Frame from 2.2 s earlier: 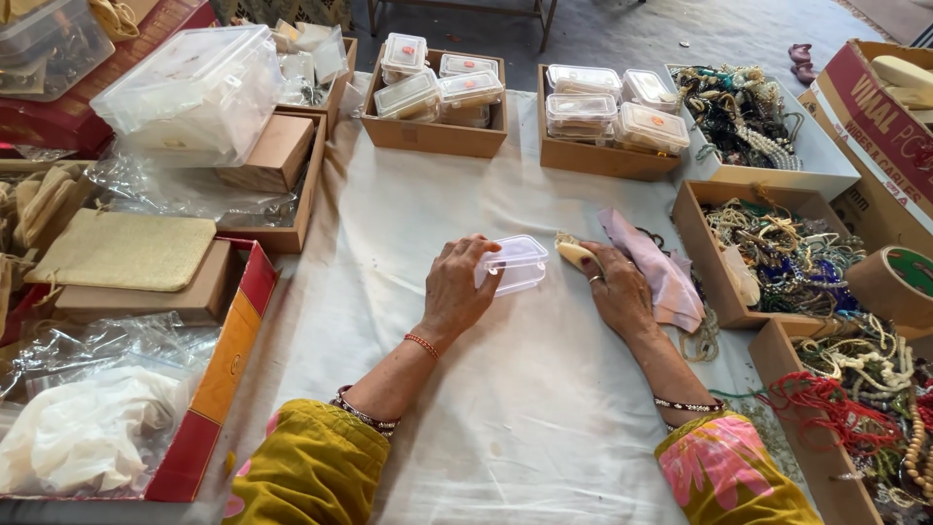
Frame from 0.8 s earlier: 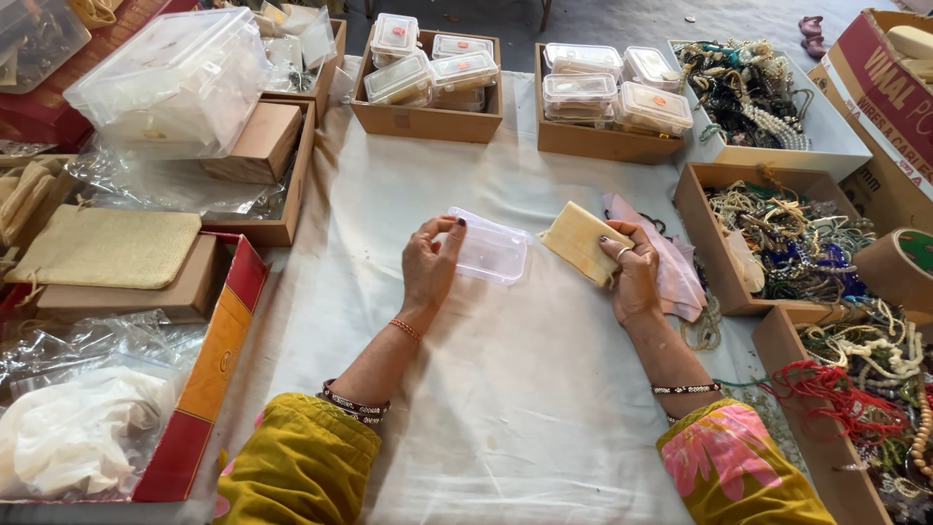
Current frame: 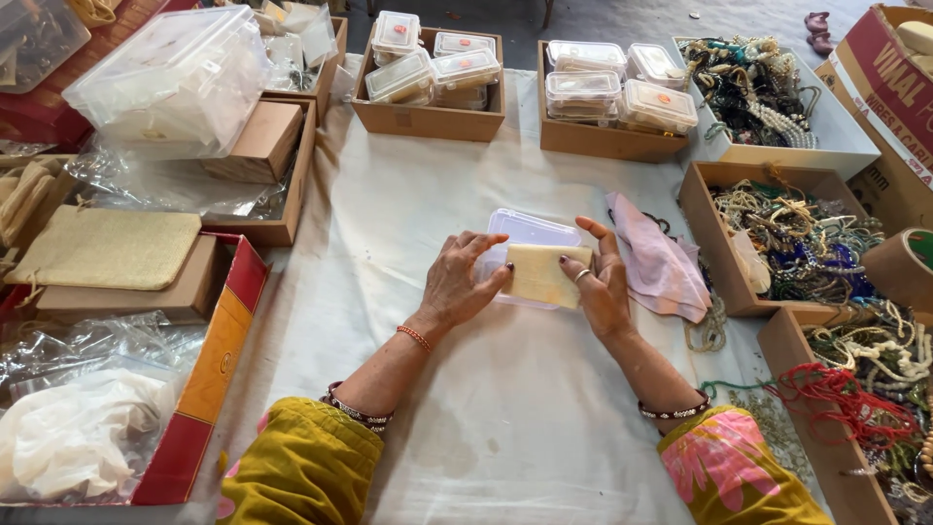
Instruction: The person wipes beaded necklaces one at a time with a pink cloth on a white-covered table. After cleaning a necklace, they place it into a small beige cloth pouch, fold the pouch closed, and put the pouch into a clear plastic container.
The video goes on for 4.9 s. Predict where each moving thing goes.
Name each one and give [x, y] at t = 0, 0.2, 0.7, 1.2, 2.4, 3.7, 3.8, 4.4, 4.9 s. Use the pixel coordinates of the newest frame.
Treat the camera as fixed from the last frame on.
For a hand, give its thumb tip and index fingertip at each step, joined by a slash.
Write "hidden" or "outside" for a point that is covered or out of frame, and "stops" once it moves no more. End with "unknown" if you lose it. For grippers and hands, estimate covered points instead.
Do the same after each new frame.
small beige cloth pouch: [545, 274] [536, 272] [511, 262] [526, 259] [526, 268] [504, 255] [504, 257] [521, 266] [517, 276]
left hand: [505, 270]/[503, 239] [515, 274]/[504, 245] [490, 239]/[482, 251] [508, 267]/[492, 220] [506, 258]/[485, 239] [480, 239]/[482, 226] [479, 239]/[482, 229] [508, 260]/[497, 237] [503, 274]/[502, 251]
right hand: [568, 261]/[578, 221] [559, 262]/[574, 218] [548, 296]/[550, 231] [558, 265]/[552, 249] [562, 266]/[563, 257] [527, 288]/[526, 252] [520, 286]/[526, 250] [546, 267]/[552, 249] [546, 278]/[539, 258]

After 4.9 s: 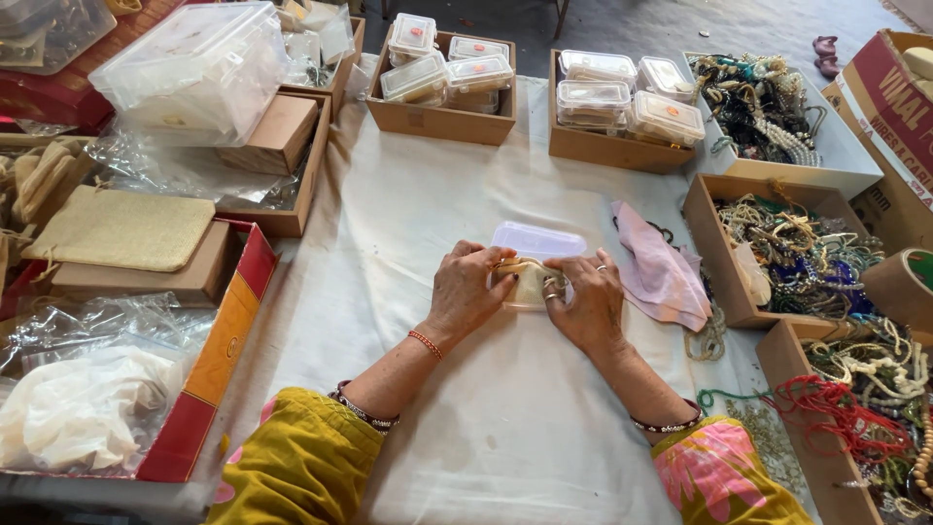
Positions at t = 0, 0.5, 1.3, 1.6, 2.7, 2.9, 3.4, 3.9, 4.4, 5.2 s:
small clear plastic container with lid: [534, 268] [534, 269] [535, 271] [536, 269] [535, 283] [537, 286] [517, 252] [526, 259] [531, 258] [538, 266]
small beige cloth pouch: [526, 280] [529, 280] [531, 281] [534, 281] [535, 286] [537, 289] [521, 256] [527, 265] [531, 266] hidden
left hand: [512, 278]/[512, 254] [500, 264]/[493, 248] [503, 281]/[498, 279] [503, 276]/[499, 263] [504, 263]/[507, 266] [527, 314]/[529, 273] [509, 253]/[500, 243] [516, 264]/[509, 241] [522, 262]/[521, 245] [528, 275]/[530, 252]
right hand: [554, 284]/[548, 263] [566, 270]/[567, 264] [569, 280]/[563, 278] [582, 270]/[577, 268] [617, 246]/[587, 264] [604, 247]/[579, 266] [545, 278]/[573, 227] [551, 265]/[561, 234] [555, 265]/[562, 233] [545, 279]/[557, 238]

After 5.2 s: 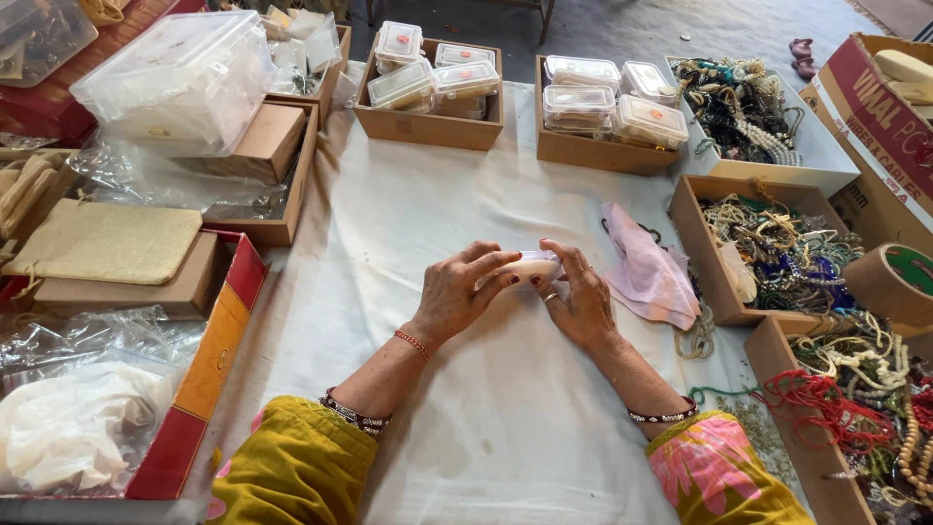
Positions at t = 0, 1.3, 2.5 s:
small clear plastic container with lid: [525, 267] [465, 232] [472, 233]
pink cloth: [647, 271] [647, 271] [569, 278]
left hand: [515, 277]/[517, 253] [442, 241]/[423, 208] [456, 248]/[452, 220]
right hand: [533, 280]/[544, 239] [550, 277]/[562, 244] [497, 282]/[495, 270]

